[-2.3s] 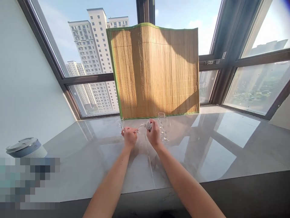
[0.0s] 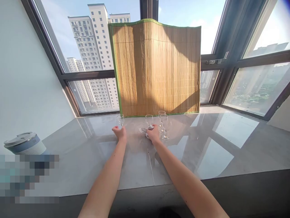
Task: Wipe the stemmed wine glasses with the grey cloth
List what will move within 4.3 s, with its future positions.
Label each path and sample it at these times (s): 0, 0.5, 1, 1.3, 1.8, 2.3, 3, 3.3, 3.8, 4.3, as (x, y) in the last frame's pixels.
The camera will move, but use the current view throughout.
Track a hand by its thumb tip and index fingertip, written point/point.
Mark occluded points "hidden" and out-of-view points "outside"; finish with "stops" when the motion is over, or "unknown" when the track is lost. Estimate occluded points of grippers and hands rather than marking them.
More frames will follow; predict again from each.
grey cloth: (146, 130) (145, 130) (143, 130) (144, 127) (145, 127) (167, 117) (175, 124) (175, 125) (170, 126) (170, 129)
clear stemmed wine glass: (121, 122) (123, 122) (133, 122) (136, 127) (137, 123) (148, 126) (154, 126) (155, 126) (153, 123) (140, 124)
left hand: (123, 127)/(118, 125) (127, 127)/(125, 125) (132, 127)/(133, 125) (130, 130)/(133, 127) (134, 127)/(134, 125) (152, 134)/(150, 134) (152, 138)/(153, 137) (153, 139)/(154, 136) (157, 142)/(157, 137) (146, 135)/(144, 135)
right hand: (148, 131)/(151, 126) (149, 129)/(154, 124) (147, 130)/(150, 124) (142, 130)/(144, 122) (147, 129)/(148, 120) (168, 120)/(175, 113) (176, 125)/(179, 120) (176, 126)/(179, 120) (173, 125)/(174, 120) (172, 129)/(176, 121)

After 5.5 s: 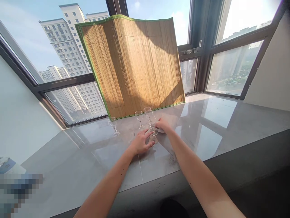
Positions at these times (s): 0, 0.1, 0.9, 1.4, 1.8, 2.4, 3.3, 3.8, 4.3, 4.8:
grey cloth: (158, 129) (158, 129) (156, 128) (153, 129) (146, 134) (154, 126) (145, 130) (144, 131) (152, 127) (150, 126)
clear stemmed wine glass: (139, 119) (139, 119) (139, 119) (139, 119) (139, 119) (139, 119) (139, 119) (136, 121) (135, 125) (123, 128)
clear stemmed wine glass: (152, 126) (152, 126) (129, 127) (113, 130) stops
clear stemmed wine glass: (150, 119) (150, 119) (150, 119) (148, 119) (139, 123) (139, 124) (120, 124) stops
left hand: (154, 143)/(154, 132) (155, 143)/(154, 133) (136, 138)/(133, 142) (123, 137)/(122, 142) (137, 139)/(139, 138) (145, 140)/(145, 133) (135, 136)/(131, 137) (136, 135)/(134, 133) (141, 138)/(141, 131) (135, 139)/(129, 136)
right hand: (156, 126)/(158, 121) (154, 128)/(155, 125) (153, 125)/(155, 119) (150, 128)/(150, 121) (145, 134)/(142, 126) (153, 124)/(154, 119) (144, 132)/(141, 125) (144, 132)/(138, 129) (151, 124)/(149, 120) (151, 128)/(147, 122)

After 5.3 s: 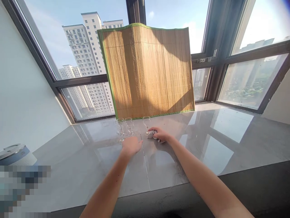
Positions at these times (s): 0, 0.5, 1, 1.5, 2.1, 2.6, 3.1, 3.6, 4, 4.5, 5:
grey cloth: (154, 135) (150, 141) (151, 142) (154, 133) (151, 134) (150, 133) (152, 132) (154, 125) (158, 125) (157, 125) (156, 129)
clear stemmed wine glass: (147, 124) (141, 129) (137, 131) (129, 133) (129, 133) (139, 130) (148, 127) (144, 125) (151, 129) stops
left hand: (141, 141)/(136, 147) (146, 146)/(144, 146) (146, 150)/(143, 149) (138, 152)/(132, 155) (134, 145)/(134, 147) unknown
right hand: (155, 138)/(148, 132) (152, 142)/(144, 138) (150, 142)/(142, 137) (154, 133)/(153, 124) (152, 132)/(151, 124) (150, 133)/(152, 125) (154, 133)/(156, 123) (152, 127)/(156, 118) (159, 129)/(158, 118) (157, 128)/(156, 120) (156, 130)/(153, 121)

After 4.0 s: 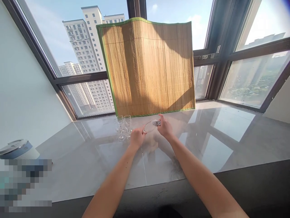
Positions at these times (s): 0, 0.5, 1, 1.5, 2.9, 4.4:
grey cloth: (157, 123) (156, 123) (154, 127) (153, 127) (160, 123) (154, 134)
left hand: (145, 133)/(146, 125) (141, 133)/(142, 126) (142, 133)/(146, 127) (146, 131)/(146, 131) (147, 131)/(146, 134) (141, 132)/(143, 131)
right hand: (158, 126)/(157, 116) (156, 126)/(155, 118) (155, 128)/(152, 119) (153, 128)/(154, 122) (159, 121)/(161, 117) (153, 132)/(149, 130)

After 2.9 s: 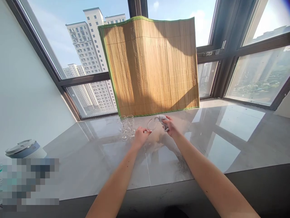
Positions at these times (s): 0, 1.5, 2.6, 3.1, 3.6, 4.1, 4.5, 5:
grey cloth: (163, 122) (157, 133) (159, 129) (159, 128) (159, 126) (157, 121) (155, 128) (158, 124)
clear stemmed wine glass: (130, 125) (130, 125) hidden (140, 125) (143, 121) (148, 124) (149, 128) (142, 121)
clear stemmed wine glass: (153, 124) (148, 126) (159, 116) stops
left hand: (150, 131)/(148, 134) (144, 132)/(146, 130) unknown
right hand: (162, 120)/(164, 116) (156, 131)/(152, 129) (157, 125)/(156, 126) (158, 125)/(157, 123) (158, 124)/(162, 119) (158, 123)/(158, 114) (156, 129)/(153, 120) (157, 123)/(158, 118)

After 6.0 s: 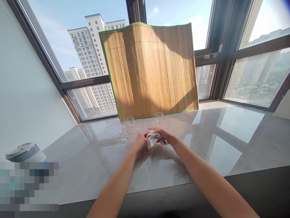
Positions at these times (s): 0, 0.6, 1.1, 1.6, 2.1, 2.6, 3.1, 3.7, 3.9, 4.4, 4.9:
grey cloth: (154, 139) (159, 133) (160, 132) (161, 132) (141, 122) (148, 126) (146, 130) (149, 125) (148, 126) (150, 125) (138, 138)
clear stemmed wine glass: (149, 127) (161, 124) stops
clear stemmed wine glass: (123, 131) (123, 131) (123, 129) (130, 126) (137, 127) (139, 127) (140, 128) (142, 127) (142, 128) (145, 127) (141, 125)
left hand: (151, 137)/(150, 139) (125, 129)/(111, 125) (129, 131)/(121, 130) (133, 128)/(126, 125) (140, 131)/(138, 126) (141, 128)/(135, 123) (138, 127)/(133, 122) (143, 133)/(141, 125) (142, 133)/(139, 125) (143, 129)/(138, 124) (131, 131)/(128, 128)
right hand: (154, 133)/(149, 131) (157, 128)/(157, 129) (159, 127)/(160, 128) (161, 128)/(163, 129) (142, 126)/(143, 120) (148, 127)/(148, 121) (145, 126)/(147, 122) (148, 125)/(149, 120) (148, 125)/(150, 120) (152, 124)/(153, 119) (141, 137)/(137, 133)

